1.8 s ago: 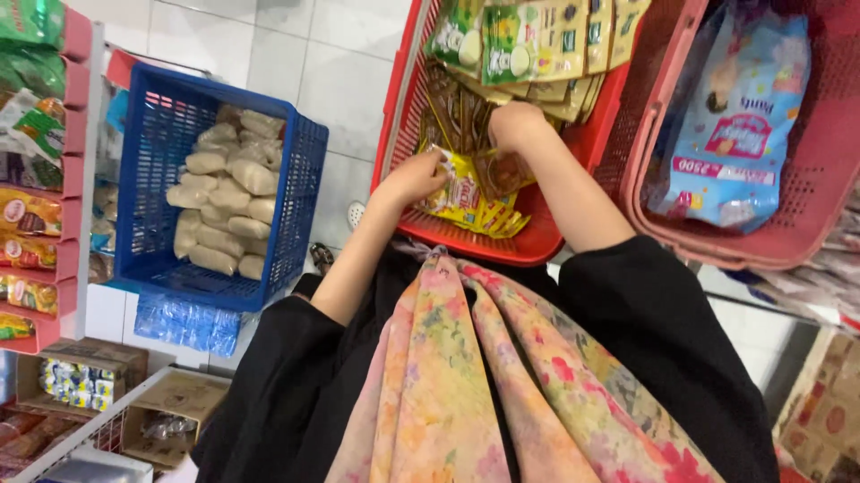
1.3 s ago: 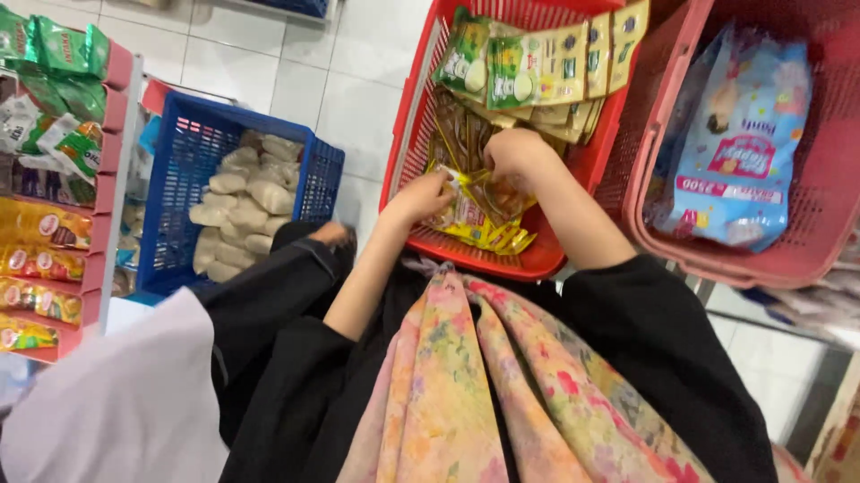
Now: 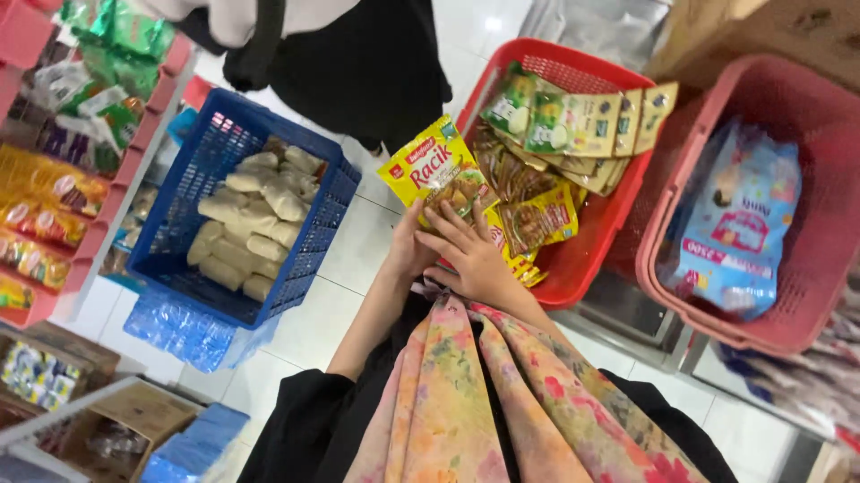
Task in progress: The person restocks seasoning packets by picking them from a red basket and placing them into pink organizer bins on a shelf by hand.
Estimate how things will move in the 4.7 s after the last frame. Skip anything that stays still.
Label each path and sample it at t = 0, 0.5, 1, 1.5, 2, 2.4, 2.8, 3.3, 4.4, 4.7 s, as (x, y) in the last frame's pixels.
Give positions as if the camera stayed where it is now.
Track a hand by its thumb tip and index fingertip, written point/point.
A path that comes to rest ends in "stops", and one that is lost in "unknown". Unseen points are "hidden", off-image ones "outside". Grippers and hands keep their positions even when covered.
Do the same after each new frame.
yellow Racik ayam goreng seasoning packet: (438, 172) (332, 285) (187, 354) (93, 457) outside outside outside outside outside outside
left hand: (414, 200)/(451, 192) (308, 292)/(348, 270) (204, 388)/(203, 358) outside/(130, 457) outside/(38, 475) outside outside outside outside outside
right hand: (426, 270)/(420, 233) (373, 299)/(372, 260) (233, 372)/(225, 340) (130, 472)/(126, 440) (36, 448)/(26, 427) outside outside outside outside outside

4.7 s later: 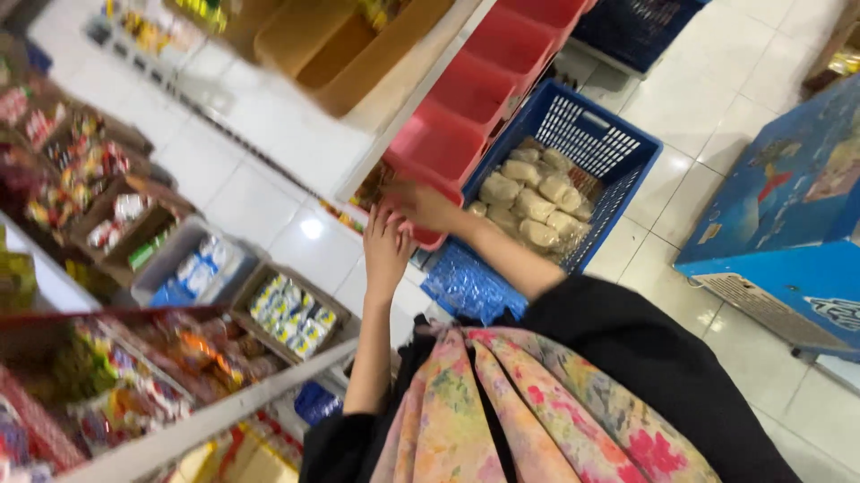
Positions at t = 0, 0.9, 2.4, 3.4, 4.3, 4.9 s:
left hand: (406, 231)/(403, 220) (692, 384)/(704, 370) outside outside outside (826, 241)/(824, 228)
right hand: (395, 211)/(383, 195) (749, 388)/(747, 370) outside outside outside outside

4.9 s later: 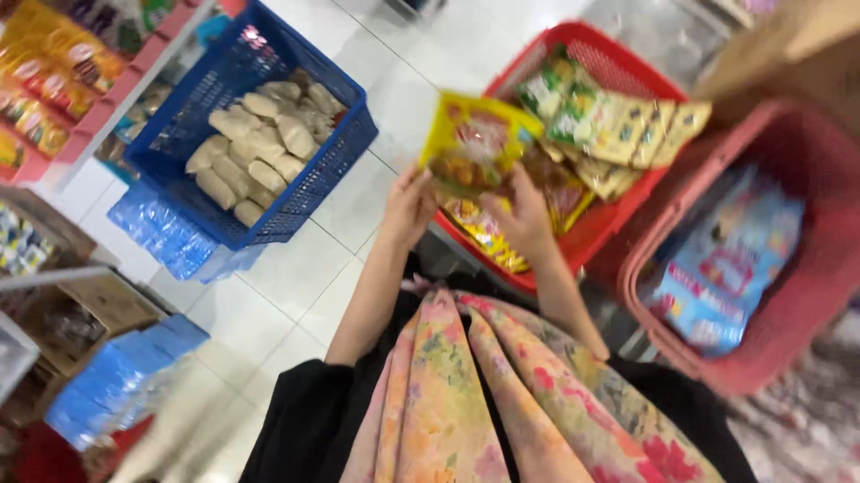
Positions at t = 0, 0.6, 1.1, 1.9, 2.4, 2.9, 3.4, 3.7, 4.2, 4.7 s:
yellow Racik ayam goreng seasoning packet: (476, 145) (203, 313) outside outside outside outside outside outside outside outside
left hand: (430, 170)/(435, 153) (226, 289)/(254, 264) (24, 411)/(42, 369) outside outside outside outside outside outside (139, 408)/(149, 391)
right hand: (491, 194)/(498, 165) (260, 308)/(254, 281) outside outside outside outside outside outside (21, 325)/(23, 307) (178, 421)/(186, 404)

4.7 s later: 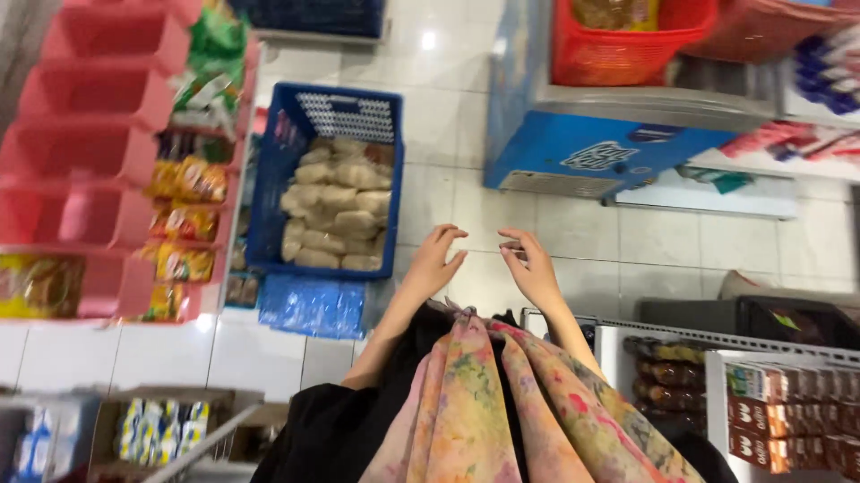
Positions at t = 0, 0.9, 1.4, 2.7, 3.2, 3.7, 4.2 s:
yellow Racik tempe seasoning packet: hidden hidden hidden (661, 13) outside (523, 26) (490, 149)
left hand: (464, 255)/(464, 235) (599, 151)/(602, 125) (625, 85)/(629, 69) outside outside (506, 61)/(507, 33) (490, 181)/(489, 162)
right hand: (504, 249)/(501, 233) (634, 129)/(634, 112) (654, 62)/(651, 48) outside outside (582, 15)/outside (516, 183)/(489, 158)

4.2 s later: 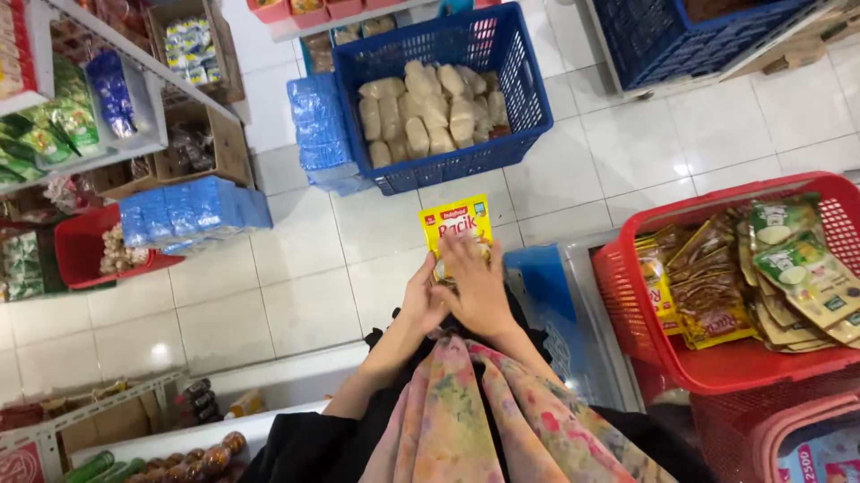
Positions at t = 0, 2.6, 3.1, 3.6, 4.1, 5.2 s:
yellow Racik tempe seasoning packet: (458, 237) hidden outside outside hidden hidden
yellow Racik tempe seasoning packet: hidden hidden hidden hidden (653, 385) (669, 419)
left hand: (428, 258)/(450, 246) outside (305, 13)/outside (384, 231)/(399, 213) (535, 347)/(554, 341) (647, 394)/(671, 377)
right hand: (434, 287)/(442, 241) outside (394, 188)/(406, 165) (435, 291)/(457, 273) (579, 402)/(599, 389) (671, 409)/(679, 407)

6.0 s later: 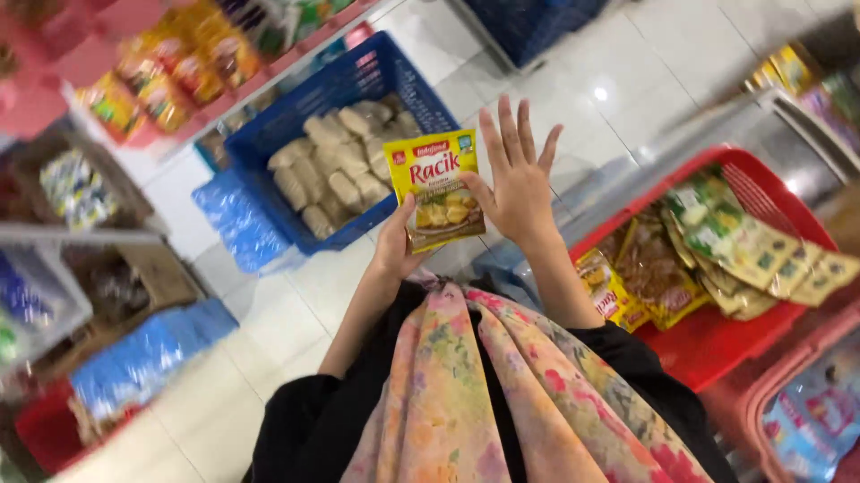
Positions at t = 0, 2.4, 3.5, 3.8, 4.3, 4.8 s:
yellow Racik tempe seasoning packet: (437, 190) outside outside outside hidden hidden
yellow Racik seasoning packet: (601, 287) (601, 287) (601, 287) (601, 287) (601, 287) (598, 252)
left hand: (409, 196)/(438, 189) (71, 58)/(57, 31) (292, 196)/(288, 163) (401, 220)/(409, 194) (604, 279)/(620, 269) (606, 269)/(607, 255)

